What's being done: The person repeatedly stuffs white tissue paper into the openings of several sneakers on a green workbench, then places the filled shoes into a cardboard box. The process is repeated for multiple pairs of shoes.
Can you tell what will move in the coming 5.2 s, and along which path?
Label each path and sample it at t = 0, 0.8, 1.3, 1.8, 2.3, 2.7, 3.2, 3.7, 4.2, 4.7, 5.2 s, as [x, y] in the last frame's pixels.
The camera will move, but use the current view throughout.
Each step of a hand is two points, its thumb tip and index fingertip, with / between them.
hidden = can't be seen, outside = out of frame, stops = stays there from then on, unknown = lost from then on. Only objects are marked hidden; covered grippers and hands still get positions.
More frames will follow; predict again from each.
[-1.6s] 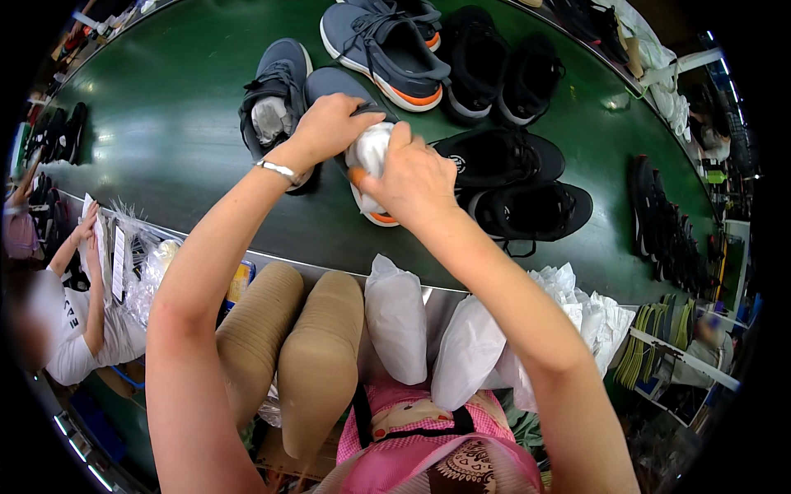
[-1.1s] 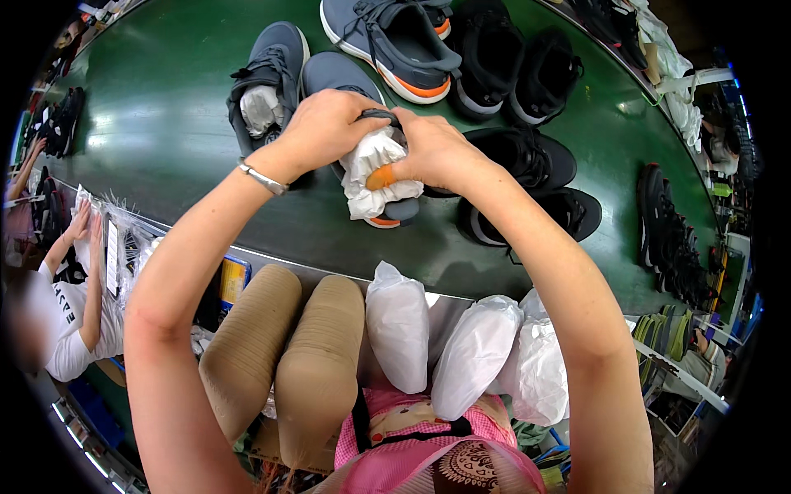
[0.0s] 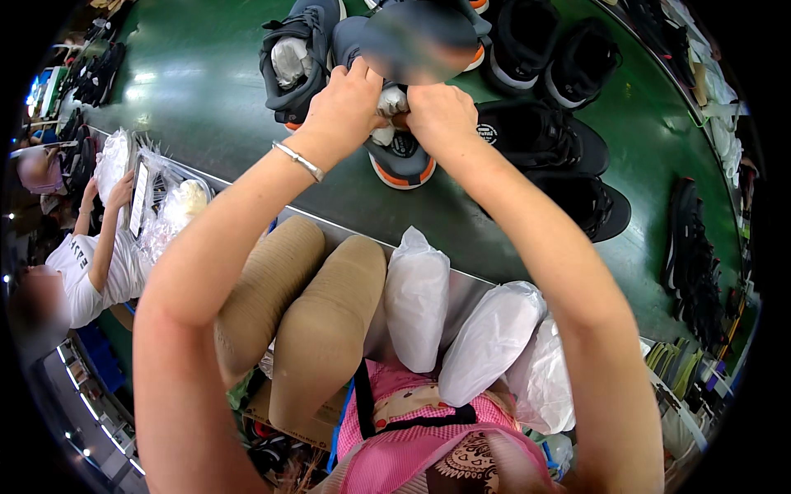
grey sneaker with orange heel: [386, 117] [355, 86] [358, 74] [357, 87] stops
grey sneaker with orange heel: [433, 37] [433, 37] [433, 37] [408, 14] [367, 22] [415, 40] [537, 165] [545, 182] [531, 185] [545, 192] [545, 205]
grey sneaker with orange heel: outside outside outside outside outside [489, 2] [593, 148] [585, 151] stops
pair of black sneakers: [544, 170] [544, 170] [544, 170] [538, 161] [664, 207] stops
pair of black sneakers: [552, 52] [552, 52] [552, 52] [552, 52] [552, 52] [566, 75] [633, 201] stops
white tissue paper stuffing: [391, 106] [344, 107] [349, 84] [337, 86] stops
white paper-wrapped shoe insert: [417, 300] [417, 300] [417, 300] [417, 300] [417, 300] [417, 300] [417, 300] [417, 300] [417, 300] [417, 300] [442, 296]
white paper-wrapped shoe insert: [491, 342] [491, 342] [491, 342] [491, 342] [491, 342] [491, 342] [491, 342] [491, 342] [491, 342] [491, 342] [514, 343]
left hand: [378, 118]/[380, 63] [345, 99]/[326, 42] [341, 89]/[323, 38] outside outside [458, 34]/[450, 13] [578, 219]/[583, 199] [537, 162]/[539, 141] [544, 152]/[540, 158] [543, 145]/[531, 127] [448, 247]/[420, 214]
right hand: [404, 120]/[419, 90] [360, 98]/[370, 47] [379, 101]/[385, 76] [543, 166]/[531, 152] [552, 86]/[553, 52] [523, 128]/[538, 98] [635, 267]/[642, 244] [572, 211]/[592, 176] [564, 164]/[566, 151] [593, 213]/[605, 188] [530, 306]/[536, 284]

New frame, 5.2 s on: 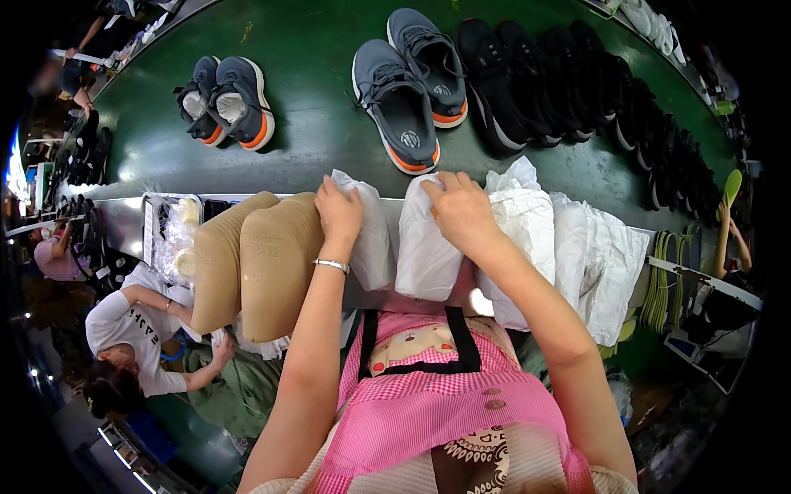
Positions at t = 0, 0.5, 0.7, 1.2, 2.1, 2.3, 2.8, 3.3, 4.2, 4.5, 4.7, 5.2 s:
white paper-wrapped shoe insert: [368, 232] [393, 280] [445, 287] [558, 322] [636, 302] [638, 311] [649, 261] [643, 259] hidden hidden hidden hidden
white tissue paper sheet: [612, 272] [612, 272] [612, 272] [605, 280] [660, 262] [652, 278] [659, 301] [653, 313] [654, 279] [639, 269] [639, 272] [626, 273]
white paper-wrapped shoe insert: [428, 241] [481, 235] stops
left hand: [356, 187]/[325, 169] [364, 185]/[372, 182] [405, 268]/[403, 221] [560, 238]/[551, 226] [650, 249]/[638, 259] [654, 269]/[648, 277] [649, 209]/[642, 218] [664, 218]/[648, 222] [659, 273]/[658, 271] [637, 263]/[639, 263] [630, 267]/[631, 267] [684, 211]/[683, 206]
right hand: [439, 207]/[434, 184] [384, 237]/[392, 215] [473, 253]/[470, 225] [647, 301]/[645, 292] [651, 316]/[645, 293] [643, 291]/[636, 274] [669, 330]/[665, 321] [674, 332]/[665, 326] [678, 287]/[706, 281] [626, 306]/[661, 284] [664, 275]/[704, 265] [658, 270]/[698, 256]

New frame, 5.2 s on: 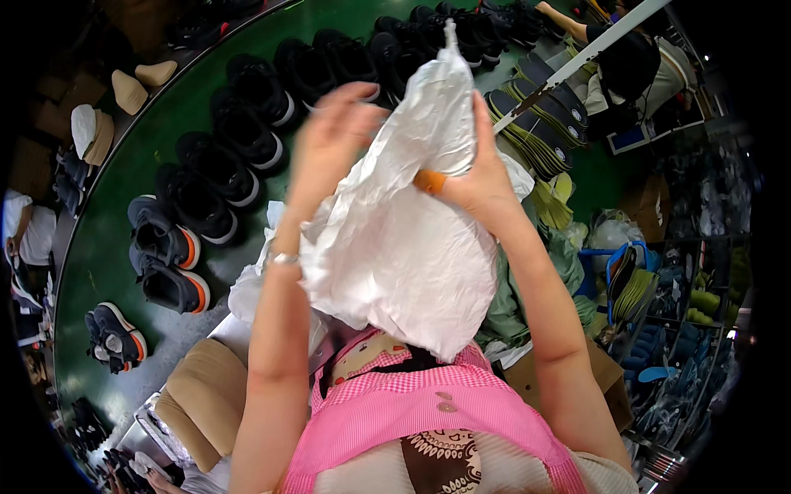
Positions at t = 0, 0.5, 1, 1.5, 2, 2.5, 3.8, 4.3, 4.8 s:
grey sneaker with orange heel: [171, 284] [171, 284] [171, 284] [171, 284] [171, 284] [171, 284] [139, 280] [148, 287] [150, 292]
white tissue paper sheet: [402, 216] [398, 154] [361, 140] [356, 104] [376, 139] [386, 143] [161, 319] [136, 301] [145, 300]
left hand: [357, 107]/[367, 97] [352, 102]/[371, 94] [287, 107]/[309, 88] [365, 130]/[358, 98] [350, 187]/[359, 150] [395, 209]/[389, 183] [150, 294]/[138, 291] [147, 295]/[145, 287] [147, 301]/[144, 291]
right hand: [424, 179]/[480, 94] [413, 163]/[434, 111] [436, 215]/[447, 146] [416, 204]/[410, 180] [494, 202]/[430, 187] [442, 166]/[420, 163] [189, 325]/[176, 287] [153, 299]/[143, 284] [161, 298]/[149, 285]

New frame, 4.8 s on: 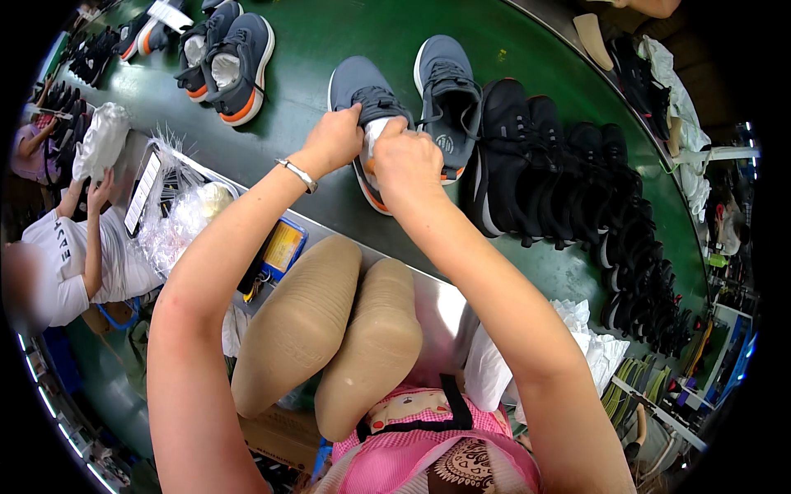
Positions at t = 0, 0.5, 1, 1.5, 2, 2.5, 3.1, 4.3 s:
grey sneaker with orange heel: [370, 123] [364, 125] [356, 108] [349, 110] stops
grey sneaker with orange heel: [447, 105] [447, 105] [447, 105] [447, 105] [414, 109] [488, 162] [472, 163] [472, 163]
pair of black sneakers: [593, 179] [593, 179] [593, 179] [593, 179] [577, 182] [620, 222] stops
white tissue paper sheet: [376, 136] [367, 129] [348, 115] [328, 108] [308, 101] stops
white paper-wrapped shoe insert: [488, 368] [488, 368] [488, 368] [488, 368] [488, 368] [488, 368] [483, 361] [590, 405]
white tissue paper sheet: [603, 358] [603, 358] [603, 358] [603, 358] [603, 358] [603, 358] [603, 358] [567, 350]
left hand: [354, 125]/[357, 106] [346, 125]/[349, 92] [354, 130]/[336, 107] [397, 92]/[396, 72] [440, 142]/[430, 124] [517, 197]/[499, 184] [504, 304]/[490, 306] [594, 408]/[584, 380]
right hand: [384, 158]/[402, 133] [376, 143]/[393, 126] [374, 119]/[383, 104] [559, 176]/[570, 159] [579, 205]/[589, 165] [625, 252]/[640, 234] [486, 342]/[509, 320] [605, 355]/[607, 355]

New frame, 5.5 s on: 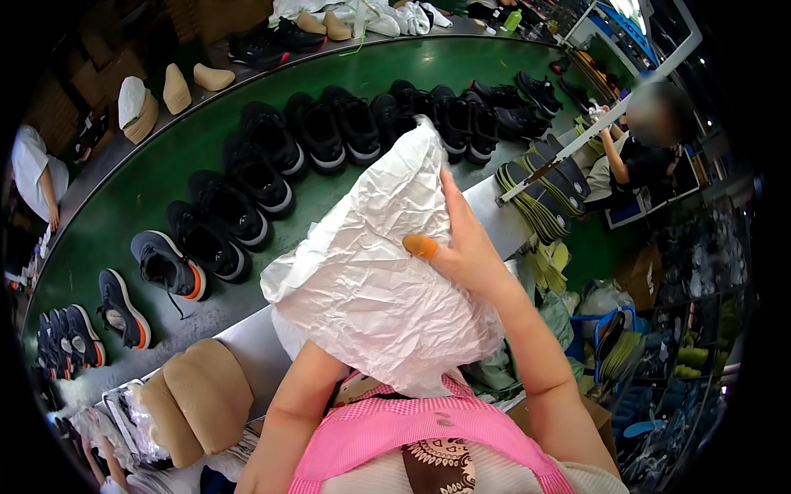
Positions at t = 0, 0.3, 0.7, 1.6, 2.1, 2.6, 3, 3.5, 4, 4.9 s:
grey sneaker with orange heel: [168, 264] [168, 264] [168, 264] [168, 264] [168, 264] [168, 264] [168, 264] [168, 264] [154, 277] [145, 284]
white tissue paper sheet: [383, 266] [375, 261] [374, 216] [312, 248] [354, 244] [399, 194] [323, 211] [177, 259] [163, 267] [134, 291]
left hand: [387, 228]/[400, 227] [357, 210]/[372, 206] [347, 198]/[352, 182] [209, 224]/[245, 179] [367, 297]/[360, 200] [355, 236]/[339, 219] [338, 258]/[329, 239] [201, 280]/[213, 270] [156, 278]/[155, 283] [142, 280]/[143, 285]
right hand: [408, 245]/[449, 168] [404, 223]/[430, 162] [366, 219]/[428, 138] [390, 293]/[380, 246] [394, 267]/[373, 254] [430, 197]/[408, 203] [366, 199]/[351, 189] [229, 280]/[229, 233] [197, 269]/[204, 249] [156, 286]/[156, 261]

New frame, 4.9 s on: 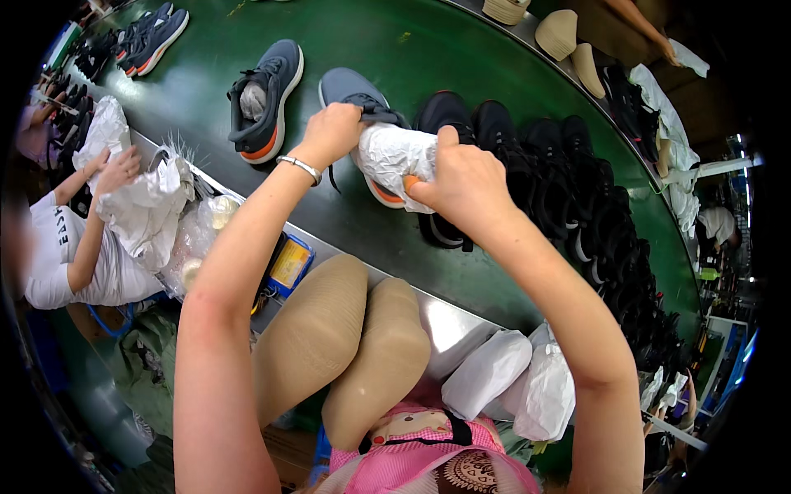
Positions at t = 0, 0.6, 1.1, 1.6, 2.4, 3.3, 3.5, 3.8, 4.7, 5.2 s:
grey sneaker with orange heel: [365, 130] [362, 133] [358, 136] [349, 125] [355, 100] hidden hidden hidden hidden hidden
pair of black sneakers: [559, 179] [559, 179] [559, 179] [559, 179] [535, 163] [658, 395] [581, 472] [517, 480] [472, 464] [470, 475]
pair of black sneakers: [476, 146] [476, 146] [476, 146] [476, 146] [444, 158] [553, 166] [603, 353] [541, 447] [504, 430] [500, 437]
white tissue paper sheet: [399, 161] [371, 138] [358, 140] [340, 125] [345, 111] hidden hidden hidden hidden hidden
left hand: [366, 122]/[355, 122] [346, 115]/[335, 117] [339, 117]/[335, 116] [340, 139]/[332, 131] [409, 168]/[424, 139] [695, 139]/[642, 74] [669, 431]/[675, 394] [564, 490]/[560, 478] [484, 448]/[493, 445] [492, 462]/[503, 452]
right hand: [415, 179]/[448, 158] [371, 155]/[383, 108] [366, 139]/[364, 108] [346, 137]/[357, 108] [518, 209]/[529, 179] outside/[662, 469] outside outside [467, 465]/[470, 468] [464, 483]/[465, 483]

